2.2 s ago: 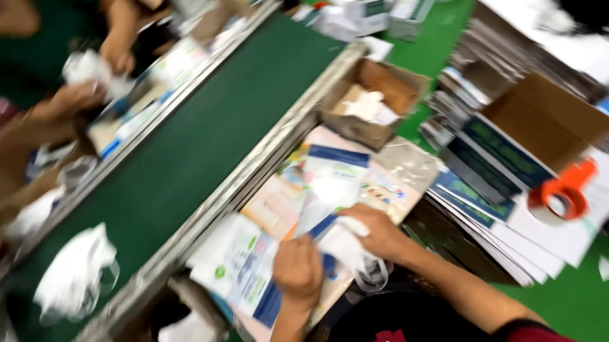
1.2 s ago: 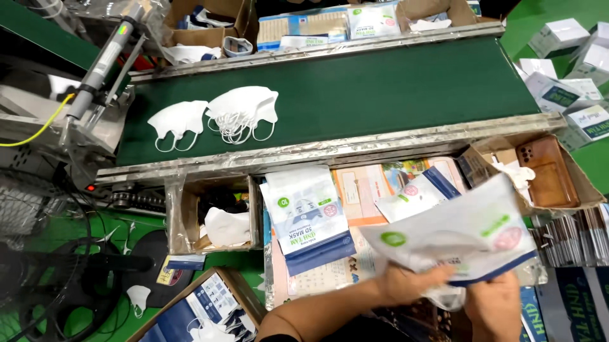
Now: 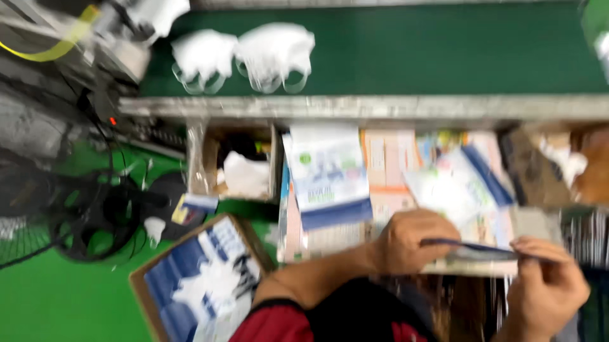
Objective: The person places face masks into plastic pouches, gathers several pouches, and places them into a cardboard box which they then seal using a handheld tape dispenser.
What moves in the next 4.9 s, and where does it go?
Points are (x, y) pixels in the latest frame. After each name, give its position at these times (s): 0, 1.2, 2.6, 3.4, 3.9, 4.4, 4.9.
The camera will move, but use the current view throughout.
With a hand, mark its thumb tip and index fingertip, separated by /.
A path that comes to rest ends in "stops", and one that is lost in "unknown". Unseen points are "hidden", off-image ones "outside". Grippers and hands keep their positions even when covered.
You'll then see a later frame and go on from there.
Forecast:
stack of white face masks: (276, 52) (293, 40) (408, 230) (434, 244) (412, 244) (434, 256) (410, 190)
white and blue mask pouch: (485, 251) (472, 172) stops
white and blue mask pouch: (329, 179) (329, 179) (329, 179) (327, 170) (388, 184) (404, 194) (414, 182)
left hand: (455, 245)/(454, 239) (297, 52)/(293, 31) (399, 226)/(400, 201) (332, 214)/(331, 214) (393, 225)/(382, 232) (399, 235)/(399, 211) (421, 221)/(420, 196)
right hand: (522, 248)/(530, 246) (482, 220)/(485, 203) (413, 241)/(421, 217) (480, 254)/(468, 238) (421, 219)/(425, 213) (443, 220)/(448, 206) (425, 226)/(425, 215)

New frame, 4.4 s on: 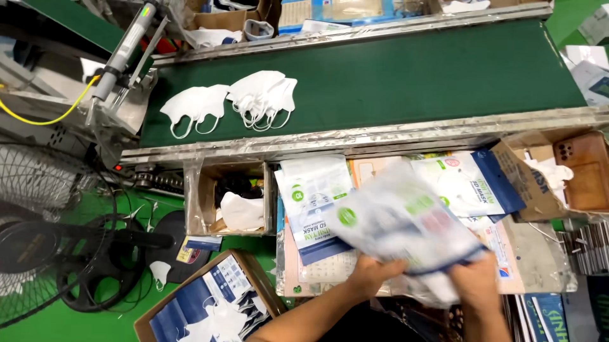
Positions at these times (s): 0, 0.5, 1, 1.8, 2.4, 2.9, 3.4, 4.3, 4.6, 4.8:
stack of white face masks: (436, 280) (406, 216) hidden hidden hidden hidden hidden hidden hidden hidden
stack of white face masks: (262, 96) (262, 96) (262, 96) (262, 96) (263, 72) (421, 188) (427, 231) (453, 285) (417, 254) (412, 255)
white and blue mask pouch: (404, 220) (413, 208) (444, 242) (479, 211) (476, 198) stops
left hand: (402, 261)/(401, 238) (422, 246)/(420, 222) (450, 274)/(431, 229) (392, 205)/(384, 165) (271, 87)/(273, 73) (418, 223)/(422, 207) (395, 241)/(411, 223) (346, 239)/(350, 236) (308, 265)/(309, 249) (310, 267)/(314, 253)
right hand: (446, 246)/(451, 232) (429, 252)/(428, 241) (460, 254)/(450, 238) (538, 203)/(540, 205) (488, 213)/(491, 198) (430, 214)/(430, 197) (434, 245)/(447, 218) (446, 277)/(426, 259) (434, 244)/(429, 227) (427, 247)/(425, 231)

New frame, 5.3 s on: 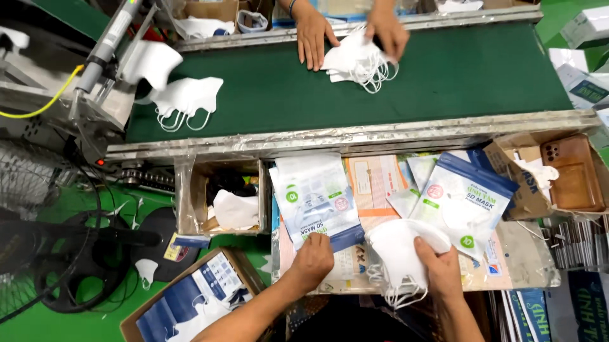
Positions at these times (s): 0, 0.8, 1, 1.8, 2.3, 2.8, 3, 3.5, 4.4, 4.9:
stack of white face masks: (403, 255) (455, 294) (474, 294) (526, 306) (465, 243) (422, 208) (422, 229) hidden hidden hidden
stack of white face masks: (187, 99) (187, 99) (187, 99) (187, 99) (187, 99) (187, 99) (187, 99) (187, 99) (187, 99) (270, 105)
white and blue mask pouch: (319, 201) (437, 234) (449, 235) (496, 237) (387, 192) (429, 204) (433, 224) (459, 247) (441, 241) (474, 180)
left hand: (320, 256)/(320, 249) (424, 257)/(419, 263) (444, 316)/(446, 317) (427, 324)/(427, 317) (368, 231)/(364, 216) (406, 232)/(401, 210) (413, 251)/(412, 237) (397, 238)/(401, 225) (417, 227)/(416, 227) (290, 107)/(273, 91)
right hand: (420, 240)/(418, 229) (429, 252)/(428, 237) (453, 253)/(453, 238) (494, 249)/(496, 232) (444, 243)/(443, 226) (433, 266)/(423, 241) (442, 258)/(435, 232) (501, 267)/(506, 249) (459, 266)/(464, 250) (515, 231)/(529, 229)

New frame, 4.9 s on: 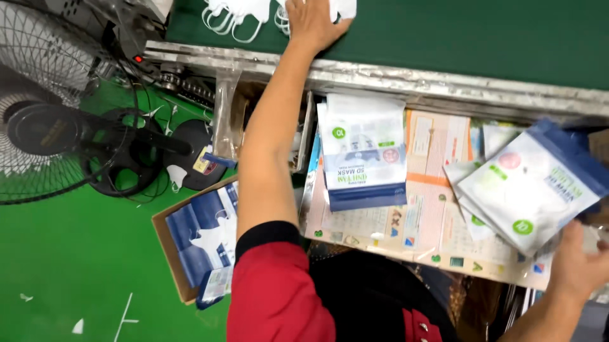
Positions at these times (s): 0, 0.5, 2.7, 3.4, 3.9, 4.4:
stack of white face masks: (319, 11) (493, 124) (466, 223) (584, 309) (543, 215) hidden
white and blue mask pouch: (364, 152) (364, 152) (383, 161) (436, 189) (453, 149) (449, 199)
left hand: (344, 19)/outside (443, 132)/(457, 111) (359, 175)/(357, 179) (415, 206)/(411, 200) (451, 186)/(449, 162) (450, 212)/(453, 190)
right hand: (569, 233)/(588, 235) (472, 192)/(485, 166) (434, 190)/(431, 182) (478, 211)/(490, 201) (494, 206)/(495, 194) (452, 260)/(470, 214)

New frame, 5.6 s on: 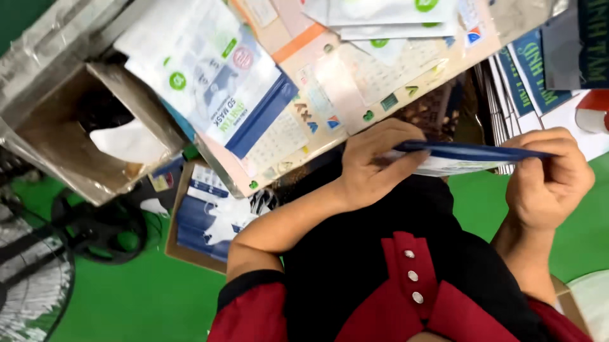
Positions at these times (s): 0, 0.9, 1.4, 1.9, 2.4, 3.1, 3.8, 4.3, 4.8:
white and blue mask pouch: (471, 158) (371, 26) (443, 87) (398, 90) (594, 71) outside hidden hidden hidden
left hand: (421, 154)/(420, 142) (361, 30)/outside (328, 85)/(271, 55) (357, 112)/(314, 59) (477, 146)/(493, 86) (434, 200)/(463, 154) (341, 55)/(337, 7) outside (335, 10)/outside
right hand: (521, 156)/(521, 151) (401, 52)/(404, 14) (439, 100)/(460, 54) (395, 128)/(387, 87) (577, 102)/outside outside (469, 89)/(469, 78) (351, 184)/(349, 181) (377, 55)/outside

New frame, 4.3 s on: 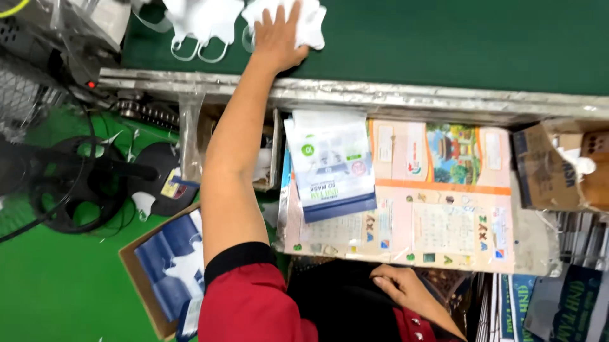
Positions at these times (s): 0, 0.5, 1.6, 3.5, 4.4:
stack of white face masks: (284, 23) (468, 140) (461, 195) (402, 204) (476, 253)
white and blue mask pouch: (331, 166) (331, 166) (331, 166) (331, 166) (466, 179)
left hand: (305, 48)/(300, 2) (443, 149)/(457, 128) (423, 200)/(435, 176) unknown
right hand: (377, 281)/(374, 277) (468, 194)/(484, 158) (447, 215)/(451, 200) (403, 193)/(401, 185) (492, 218)/(507, 202)

